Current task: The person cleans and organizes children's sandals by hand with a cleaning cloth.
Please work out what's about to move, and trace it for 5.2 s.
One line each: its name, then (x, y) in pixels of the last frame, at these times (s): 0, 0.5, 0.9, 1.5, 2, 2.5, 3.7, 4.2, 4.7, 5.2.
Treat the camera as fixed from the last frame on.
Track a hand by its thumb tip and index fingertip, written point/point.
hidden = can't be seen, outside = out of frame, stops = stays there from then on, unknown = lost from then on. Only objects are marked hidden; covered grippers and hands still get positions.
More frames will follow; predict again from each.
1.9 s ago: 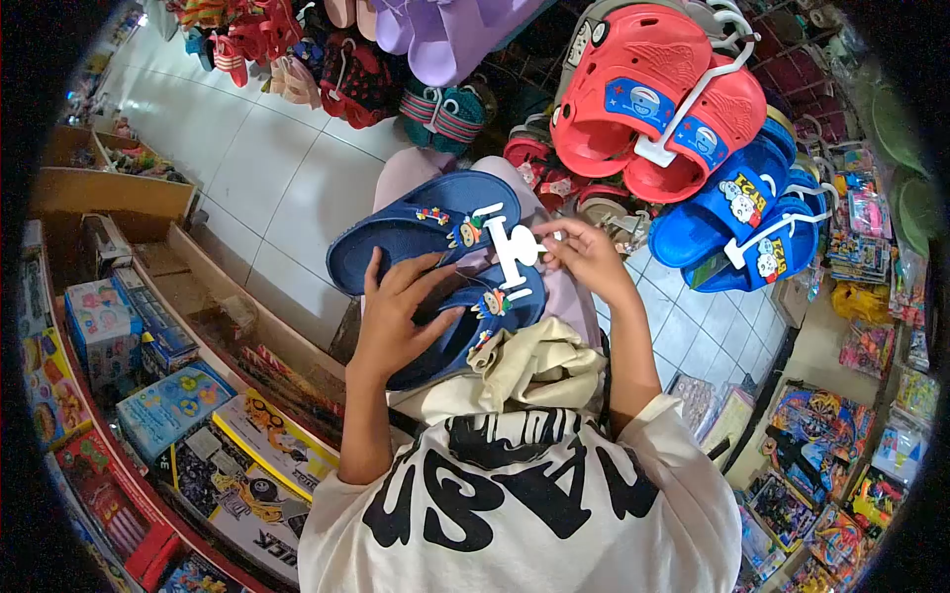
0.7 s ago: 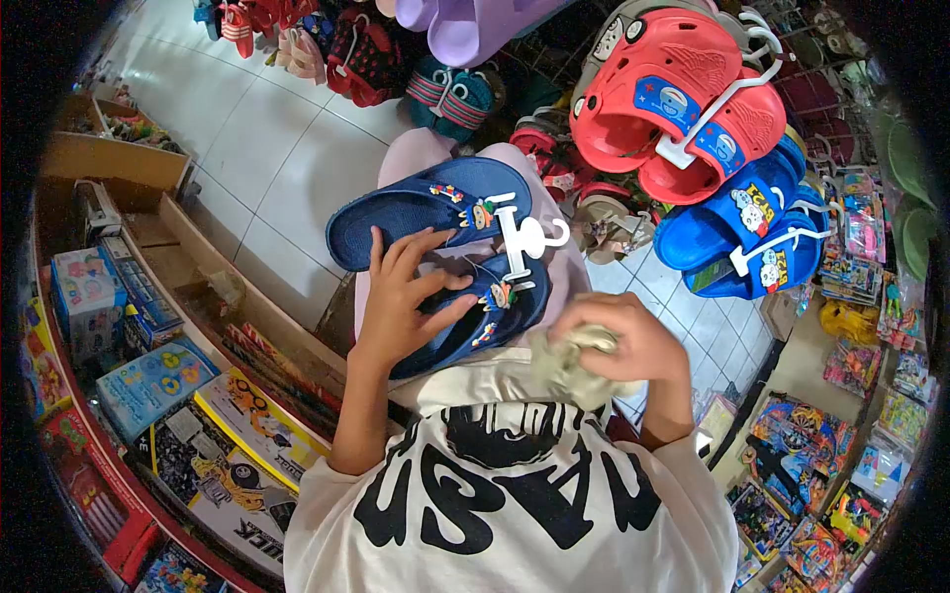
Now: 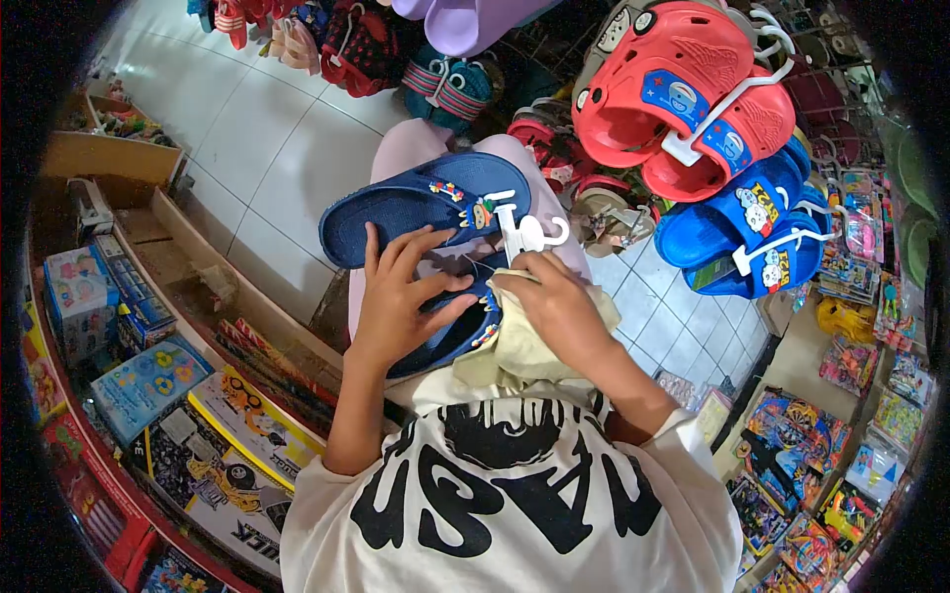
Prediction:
pair of navy flip-flops on white hanger: (433, 259) (431, 253) (437, 256) (495, 258) (536, 183) (556, 95) (619, 226) (595, 170) (557, 150) (542, 147)
pale yellow cleaning cloth: (537, 334) (537, 328) (535, 357) (543, 321) (543, 321) (519, 288) (522, 350) (456, 319) (402, 252) (414, 244)
left hand: (465, 302)/(460, 284) (466, 294)/(462, 278) (459, 294)/(455, 278) (457, 291)/(452, 269) (529, 310)/(542, 265) (543, 359)/(521, 344) (514, 324)/(501, 328) (472, 302)/(450, 305) (349, 231)/(347, 233) (397, 220)/(383, 227)
right hand: (520, 301)/(502, 281) (520, 294)/(498, 276) (563, 318)/(547, 311) (556, 217)/(548, 215) (565, 150)/(557, 148) (535, 127)/(531, 123) (659, 246)/(676, 235) (573, 178)/(575, 170) (555, 158)/(565, 153) (558, 148)/(566, 145)

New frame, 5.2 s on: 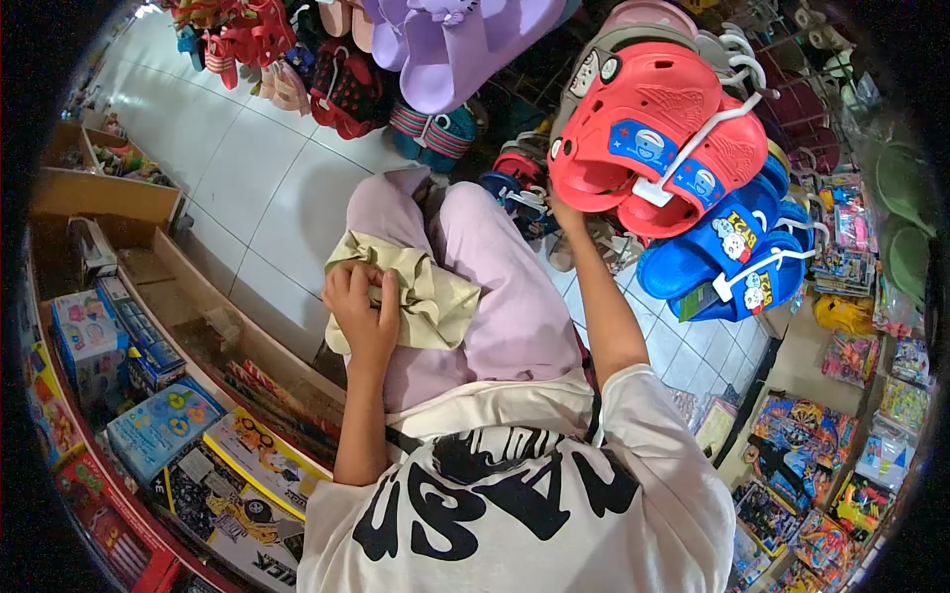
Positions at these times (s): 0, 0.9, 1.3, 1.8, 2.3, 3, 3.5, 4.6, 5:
pale yellow cleaning cloth: (408, 294) (393, 320) stops
pink flip-flop with cartoon strap: (514, 163) (514, 163) (441, 149) (341, 150) (178, 221) outside (417, 460) (438, 411) (448, 428)
pink flip-flop with cartoon strap: hidden hidden (503, 147) (390, 166) (396, 148) outside (512, 421) (502, 307) (507, 311)
black plastic sandal hanger: hidden hidden hidden hidden (371, 157) (408, 152) (447, 288) (428, 221) (437, 238)
left hand: (391, 273)/(378, 280) (462, 174)/(457, 163) (415, 191)/(406, 188) (363, 184)/(362, 153) (307, 187)/(311, 156) (215, 140)/(218, 83) (380, 277)/(382, 255) (390, 289)/(388, 270) (414, 261)/(412, 256)
right hand: (543, 182)/(551, 178) (511, 166)/(513, 160) (473, 160)/(470, 155) (411, 148)/(404, 141) (399, 178)/(394, 159) (491, 30)/outside (462, 249)/(442, 240) (442, 186)/(434, 172) (445, 211)/(437, 203)

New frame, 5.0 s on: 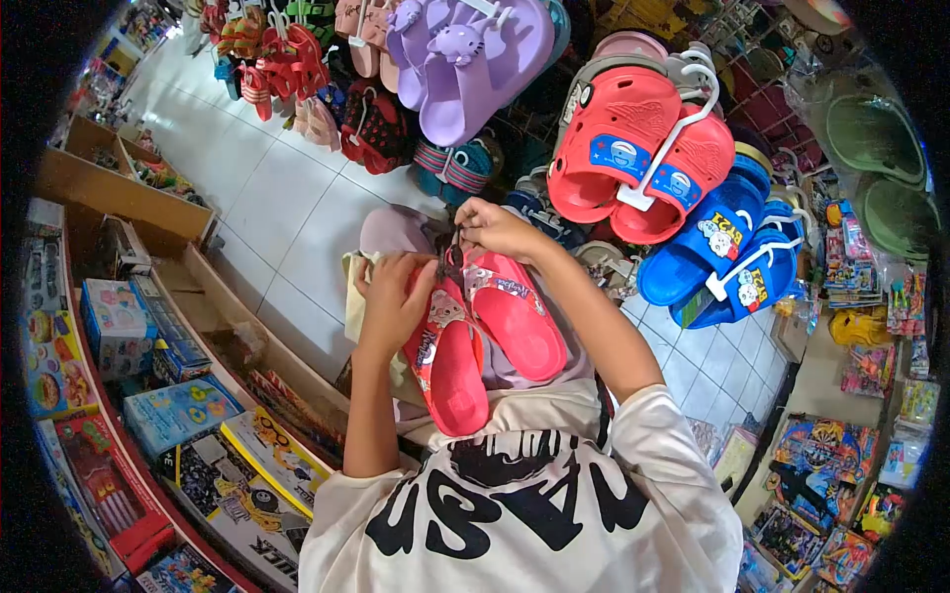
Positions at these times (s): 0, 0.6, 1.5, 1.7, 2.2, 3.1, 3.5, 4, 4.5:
black plastic sandal hanger: (454, 255) (505, 281) (495, 305) (474, 304) (540, 310) (512, 286) hidden hidden hidden
left hand: (433, 268)/(431, 266) (447, 292)/(443, 279) (429, 299)/(428, 288) (416, 303)/(411, 292) (414, 302)/(409, 293) (441, 303)/(453, 284) (441, 297)/(452, 279) (443, 296)/(451, 278) (379, 278)/(372, 256)
right hand: (461, 231)/(455, 225) (516, 256)/(526, 231) (513, 298)/(492, 270) (485, 302)/(470, 275) (559, 282)/(542, 253) (536, 272)/(520, 252) (599, 246)/(604, 240) (551, 223)/(556, 209) (556, 277)/(566, 251)

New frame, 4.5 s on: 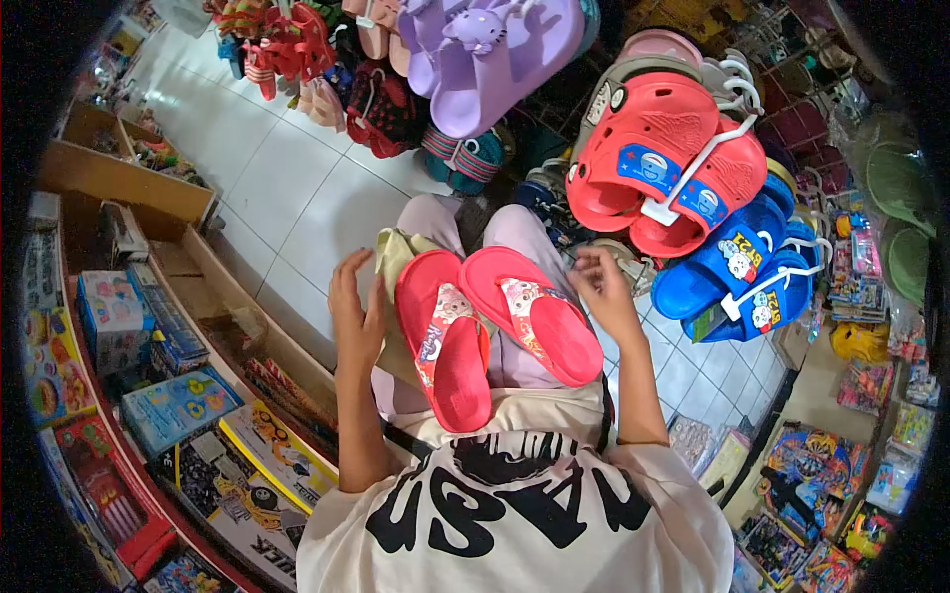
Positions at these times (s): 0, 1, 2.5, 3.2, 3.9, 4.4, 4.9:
pale yellow cleaning cloth: (389, 296) (327, 316) (504, 313) (521, 337) (688, 463) (616, 368) (569, 380)
pink flip-flop with cartoon strap: (445, 341) (440, 334) (464, 250) stops
pink flip-flop with cartoon strap: (531, 314) (539, 321) (485, 449) (485, 449) (485, 449) (520, 340) (469, 337)
left hand: (384, 277)/(376, 254) (281, 309)/(276, 303) (463, 362)/(407, 309) (478, 332)/(504, 312) (630, 448)/(666, 399) (538, 365)/(531, 305) (478, 381)/(484, 323)
right hand: (567, 281)/(579, 254) (456, 338)/(484, 275) (554, 283)/(537, 264) (547, 382)/(562, 309) (742, 522)/(803, 401) (641, 323)/(671, 293) (512, 378)/(493, 344)

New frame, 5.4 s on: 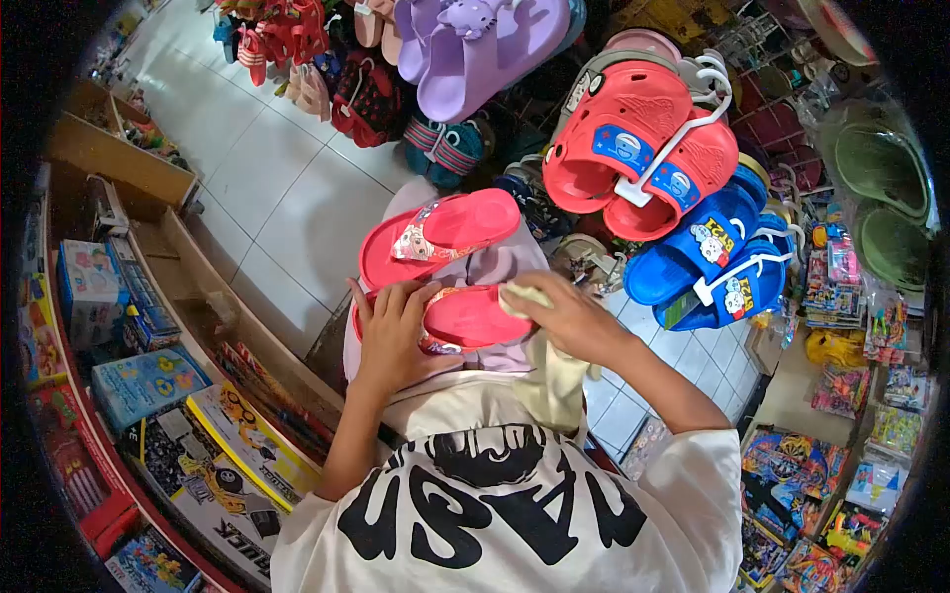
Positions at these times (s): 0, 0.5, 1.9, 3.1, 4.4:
pale yellow cleaning cloth: (552, 353) (556, 361) (549, 344) (556, 359) (564, 329)
left hand: (461, 358)/(435, 283) (466, 355)/(442, 284) (462, 350)/(442, 279) (469, 353)/(439, 284) (465, 363)/(444, 307)
right hand: (528, 326)/(496, 300) (532, 343)/(507, 323) (520, 339)/(501, 302) (530, 334)/(531, 326) (560, 296)/(553, 284)

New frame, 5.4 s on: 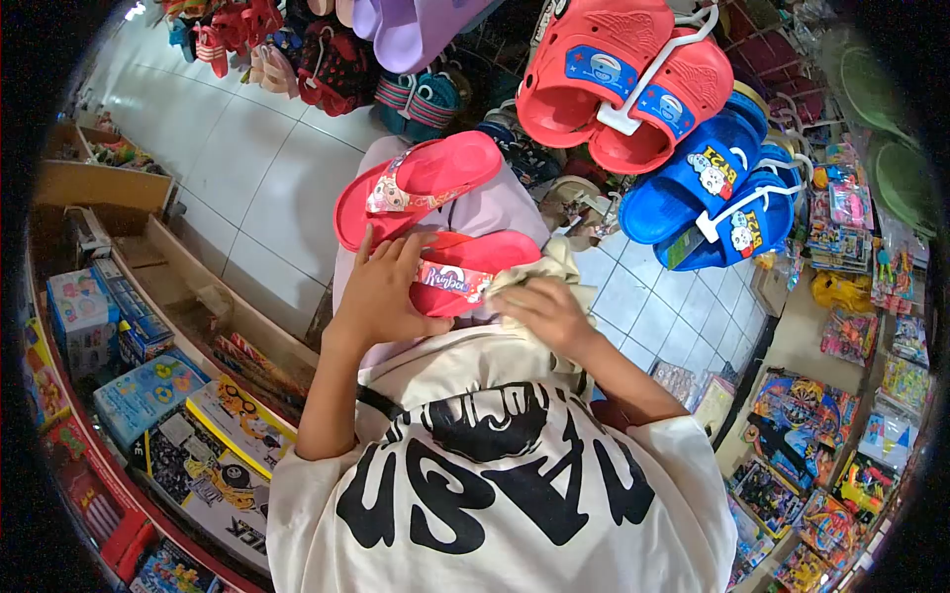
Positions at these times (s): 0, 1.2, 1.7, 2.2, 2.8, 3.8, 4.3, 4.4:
pale yellow cleaning cloth: (546, 285) (531, 281) (508, 271) (561, 294) (605, 317) (552, 261) (535, 254) (557, 257)
pink flip-flop with cartoon strap: (453, 271) (443, 285) (425, 283) (449, 282) (380, 279) (413, 280) (435, 292) (436, 290)
left hand: (446, 321)/(427, 224) (446, 323)/(426, 252) (450, 322)/(398, 226) (444, 320)/(451, 282) (425, 266)/(381, 266) (431, 315)/(424, 261) (462, 334)/(450, 300) (460, 331)/(447, 298)
right hand: (517, 321)/(496, 299) (462, 311)/(438, 296) (448, 310)/(424, 296) (569, 274)/(547, 259) (635, 304)/(618, 280) (539, 230)/(520, 209) (500, 292)/(470, 284) (532, 290)/(499, 285)

